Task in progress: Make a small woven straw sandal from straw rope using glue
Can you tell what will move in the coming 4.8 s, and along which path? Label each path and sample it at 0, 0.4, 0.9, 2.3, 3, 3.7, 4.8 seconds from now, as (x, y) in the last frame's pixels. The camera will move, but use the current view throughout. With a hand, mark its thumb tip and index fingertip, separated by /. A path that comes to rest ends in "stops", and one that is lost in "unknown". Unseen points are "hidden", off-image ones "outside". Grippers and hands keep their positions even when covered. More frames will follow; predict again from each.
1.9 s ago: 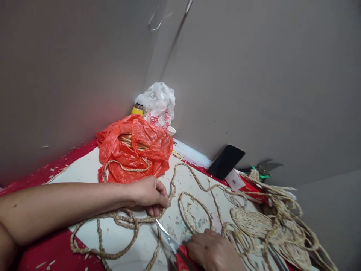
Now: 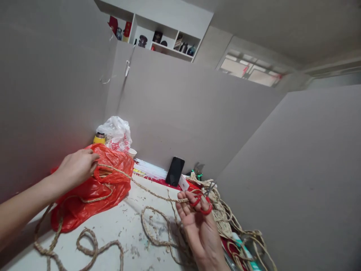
red-handled scissors: (204, 199) (189, 207) (170, 213) (150, 229) (175, 208) (199, 203) (215, 200)
long braided straw rope: (138, 184) (149, 219) (138, 207) (136, 212) (145, 225) (150, 214) (149, 208)
left hand: (100, 162)/(100, 165) (140, 231)/(150, 221) (135, 211)/(134, 212) (138, 213)/(135, 213) (142, 235)/(146, 235) (135, 219)/(137, 226) (131, 213)/(136, 214)
right hand: (203, 197)/(192, 194) (186, 206)/(174, 200) (163, 218)/(169, 231) (154, 232)/(160, 250) (167, 209)/(167, 212) (190, 200)/(193, 203) (204, 197)/(208, 199)

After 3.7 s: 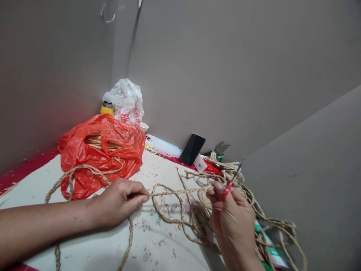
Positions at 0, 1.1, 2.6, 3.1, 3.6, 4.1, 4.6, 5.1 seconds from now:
red-handled scissors: (228, 187) (252, 186) (201, 194) (212, 194) (209, 196) (207, 192) (198, 195) (178, 208)
long braided straw rope: (164, 193) (162, 187) (163, 218) (162, 215) (167, 205) (161, 223) (165, 223) (150, 193)
left hand: (146, 198)/(148, 204) (142, 190)/(146, 191) (153, 231)/(159, 232) (146, 222)/(149, 214) (149, 221)/(163, 205) (157, 240)/(155, 246) (165, 235)/(169, 241) (152, 198)/(150, 198)
right hand: (216, 183)/(218, 186) (235, 181)/(239, 183) (187, 195)/(186, 196) (202, 190)/(202, 193) (198, 191)/(198, 194) (195, 190)/(195, 192) (184, 194)/(184, 194) (172, 215)/(180, 226)

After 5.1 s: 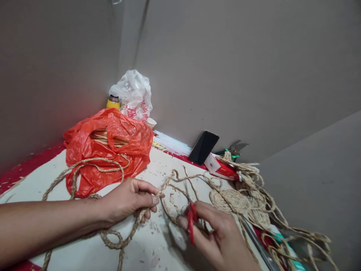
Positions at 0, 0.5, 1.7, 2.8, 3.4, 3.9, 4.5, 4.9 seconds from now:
red-handled scissors: (191, 213) (173, 216) (177, 207) (202, 195) (191, 206) (184, 206) (202, 197) (219, 185)
long braided straw rope: (160, 194) (160, 192) (154, 191) (170, 220) (170, 220) (166, 214) (158, 198) (169, 223)
left hand: (162, 200)/(160, 199) (162, 200)/(160, 198) (157, 191)/(155, 189) (164, 230)/(168, 224) (176, 241)/(172, 220) (165, 232)/(168, 213) (161, 203)/(162, 206) (166, 230)/(169, 239)
right hand: (184, 220)/(193, 233) (177, 225)/(189, 233) (179, 213)/(188, 227) (196, 193)/(193, 202) (180, 206)/(180, 217) (175, 207)/(178, 222) (192, 194)/(187, 185) (208, 188)/(211, 184)

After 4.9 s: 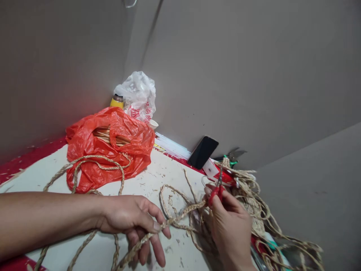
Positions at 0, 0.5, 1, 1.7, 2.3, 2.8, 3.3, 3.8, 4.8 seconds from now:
red-handled scissors: (218, 189) (223, 187) (215, 185) (210, 189) (205, 193) (220, 202) (242, 204) (250, 203) (248, 214)
long braided straw rope: (168, 224) (169, 223) (170, 220) (158, 210) (167, 222) (175, 229) (185, 238) (183, 234) (187, 256)
left hand: (167, 230)/(168, 239) (163, 250)/(163, 231) (165, 236)/(165, 229) (160, 215)/(162, 201) (147, 233)/(166, 228) (167, 230)/(175, 212) (177, 246)/(179, 254) (172, 242)/(175, 255) (179, 265)/(179, 255)
right hand: (208, 191)/(211, 187) (215, 191)/(216, 191) (208, 188)/(208, 191) unknown

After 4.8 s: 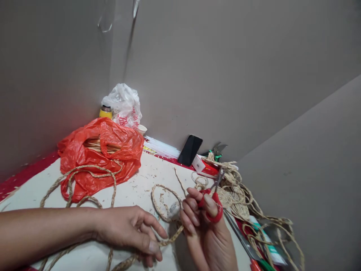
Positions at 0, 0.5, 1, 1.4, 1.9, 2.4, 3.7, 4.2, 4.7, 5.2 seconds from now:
red-handled scissors: (213, 199) (204, 190) (200, 187) (205, 186) (182, 203) (208, 187) (203, 187) (202, 188) (215, 183) (166, 218)
long braided straw rope: (168, 241) (163, 221) (161, 208) (158, 206) (161, 212) (159, 211) (155, 194) (155, 196) (153, 193) (147, 190)
left hand: (160, 248)/(165, 244) (152, 231)/(156, 231) (153, 214)/(157, 222) (151, 212)/(153, 221) (159, 223)/(157, 220) (156, 221)/(149, 219) (151, 195)/(153, 197) (151, 198)/(149, 200) (153, 198)/(148, 197) (150, 195)/(143, 194)
right hand: (207, 194)/(192, 191) (193, 189)/(186, 184) (192, 186)/(184, 183) (195, 185)/(186, 181) (168, 208)/(162, 196) (202, 184)/(187, 179) (193, 185)/(181, 179) (190, 187)/(180, 181) (210, 184)/(192, 185) (166, 226)/(165, 221)

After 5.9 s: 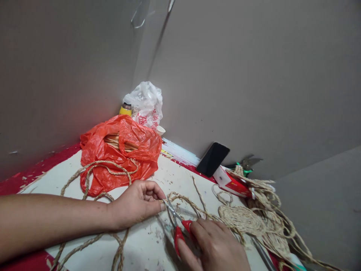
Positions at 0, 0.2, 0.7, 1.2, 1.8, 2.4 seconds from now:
red-handled scissors: (178, 225) (178, 227) (180, 228) (179, 231) (183, 233) (195, 219)
long braided straw rope: (168, 199) (167, 201) (166, 201) (164, 204) (161, 204) (165, 200)
left hand: (170, 208)/(163, 203) (169, 209)/(163, 204) (167, 205)/(164, 195) (166, 211)/(166, 189) stops
right hand: (181, 234)/(191, 242) (182, 236)/(193, 249) (186, 235)/(194, 251) (185, 241)/(192, 251) (187, 242)/(200, 264) (186, 222)/(181, 247)

